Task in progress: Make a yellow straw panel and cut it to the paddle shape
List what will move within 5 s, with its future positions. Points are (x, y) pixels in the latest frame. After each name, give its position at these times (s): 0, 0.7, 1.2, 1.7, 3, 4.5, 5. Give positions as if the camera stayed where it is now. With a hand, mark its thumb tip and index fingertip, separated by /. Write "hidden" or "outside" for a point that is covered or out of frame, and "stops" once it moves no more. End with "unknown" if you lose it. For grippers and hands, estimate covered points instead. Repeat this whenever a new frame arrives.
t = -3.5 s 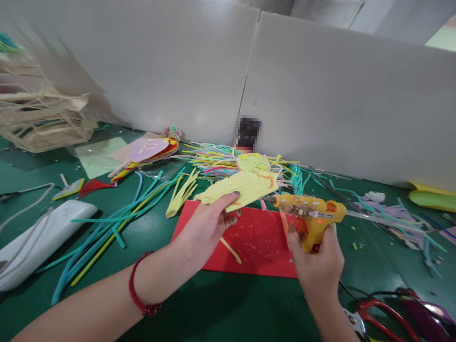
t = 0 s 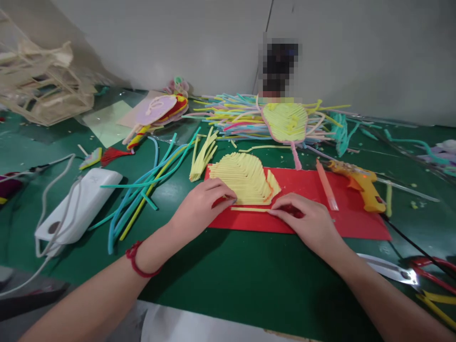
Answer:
right hand: (271, 207)/(273, 213) (271, 206)/(273, 210) (272, 204)/(271, 205) (271, 204)/(268, 205) (273, 205)/(272, 204) (275, 205)/(270, 207) (274, 205)/(272, 202)

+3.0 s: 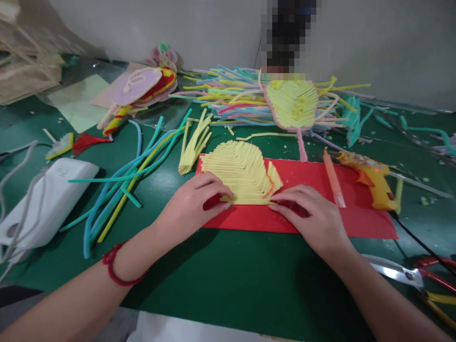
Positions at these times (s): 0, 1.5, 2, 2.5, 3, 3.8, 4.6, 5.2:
bunch of short yellow straws: (195, 143) (195, 143) (195, 143) (195, 143) (195, 143) (179, 127) (216, 151) (210, 155)
left hand: (229, 202)/(232, 198) (226, 198)/(232, 198) (226, 199)/(232, 198) (226, 198)/(230, 196) (172, 154)/(167, 150) (156, 147)/(160, 146) (211, 189)/(206, 169) (205, 182)/(203, 171)
right hand: (273, 203)/(272, 201) (276, 203)/(270, 205) (274, 203)/(272, 200) (274, 203)/(269, 201) (285, 192)/(281, 195) (282, 188)/(270, 189) (214, 183)/(217, 184) (221, 180)/(227, 181)

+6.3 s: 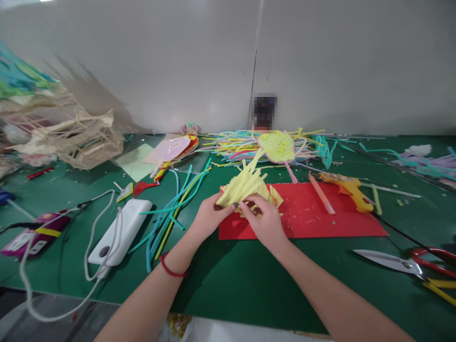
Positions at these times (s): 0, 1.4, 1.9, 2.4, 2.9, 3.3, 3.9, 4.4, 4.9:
bunch of short yellow straws: (241, 185) (216, 179) (205, 171) (220, 179) (228, 183) stops
short yellow straw: hidden (257, 191) (265, 188) (282, 181) (304, 190) (310, 192) (301, 195) (303, 198) (295, 194)
left hand: (235, 205)/(234, 202) (232, 196)/(228, 190) (208, 191)/(207, 191) (230, 195)/(234, 191) (231, 195)/(232, 197) (232, 191)/(232, 186) (275, 208)/(275, 208) (268, 209)/(271, 212) (274, 214)/(277, 217)
right hand: (242, 204)/(240, 206) (247, 195)/(249, 198) (255, 190)/(258, 195) (266, 191)/(271, 200) (295, 192)/(298, 202) (296, 191)/(296, 196) (282, 198)/(285, 207) (284, 202)/(283, 209) (285, 201)/(287, 208)

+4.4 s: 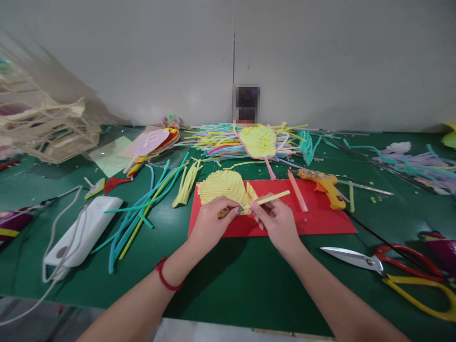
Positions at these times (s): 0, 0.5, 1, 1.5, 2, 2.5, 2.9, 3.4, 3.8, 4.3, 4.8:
yellow straw panel: (224, 190) (224, 190) (224, 190) (224, 190) (224, 190) (224, 190) (224, 190) (224, 190) (228, 193) (234, 191) (233, 190)
short yellow straw: (271, 199) (263, 195) (273, 186) (269, 185) (262, 188) (261, 189) (261, 187) (268, 187) (255, 190) (261, 188) (265, 187)
left hand: (237, 209)/(240, 212) (242, 214)/(245, 217) (238, 211)/(240, 215) (219, 195)/(222, 192) (217, 206)/(216, 205) (197, 187)/(198, 187) (199, 177)/(203, 169) (197, 181)/(198, 174) (199, 182)/(200, 174) (207, 183)/(210, 179) (248, 209)/(247, 209)
right hand: (251, 202)/(252, 210) (251, 202)/(256, 209) (267, 191)/(267, 197) (265, 192)/(263, 194) (260, 194)/(259, 195) (260, 193)/(258, 195) (260, 193)/(258, 195) (265, 192)/(264, 194) (255, 198)/(253, 198) (262, 194)/(259, 195) (264, 193)/(261, 195)

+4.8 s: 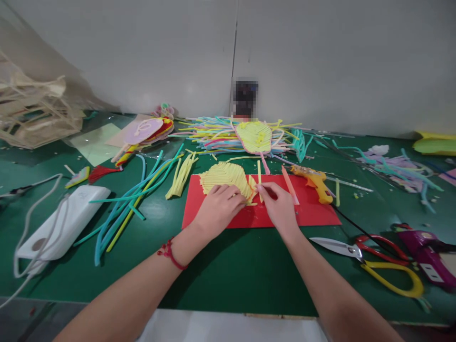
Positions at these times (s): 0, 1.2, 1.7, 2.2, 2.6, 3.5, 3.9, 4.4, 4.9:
yellow hot glue gun: (316, 180) (316, 180) (316, 180) (316, 180) (316, 180) (327, 168) (335, 160) (289, 172) (289, 172)
short yellow straw: (260, 181) (240, 210) (240, 212) (239, 211) stops
left hand: (243, 201)/(242, 201) (220, 204)/(219, 202) (223, 207)/(226, 209) (220, 207)/(222, 207) (218, 206)/(221, 207) (209, 194)/(212, 195) (207, 196)/(212, 187) (210, 199)/(224, 198) (216, 193)/(224, 188)
right hand: (259, 186)/(256, 188) (253, 208)/(248, 209) (252, 208)/(247, 208) (250, 206)/(248, 208) (253, 204)/(251, 204) unknown

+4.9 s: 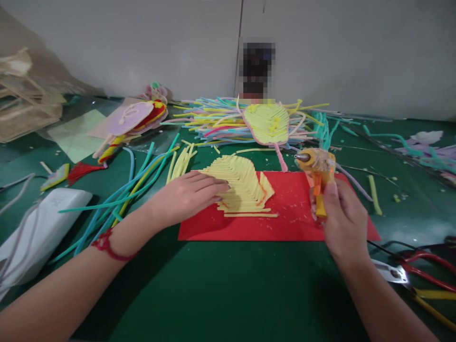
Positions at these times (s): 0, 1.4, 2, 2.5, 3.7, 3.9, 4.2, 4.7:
yellow hot glue gun: (318, 172) (301, 185) (293, 188) (295, 188) (312, 183) (310, 182) stops
yellow straw panel: (237, 184) (236, 174) (238, 172) stops
left hand: (218, 199)/(228, 192) (226, 207)/(231, 201) (229, 205)/(236, 197) (229, 204)/(238, 196) (233, 191)/(243, 187) stops
right hand: (327, 183)/(315, 196) (279, 203)/(304, 189) (281, 204)/(297, 189) (284, 204)/(297, 192) (293, 197)/(310, 203) (293, 196)/(309, 201) stops

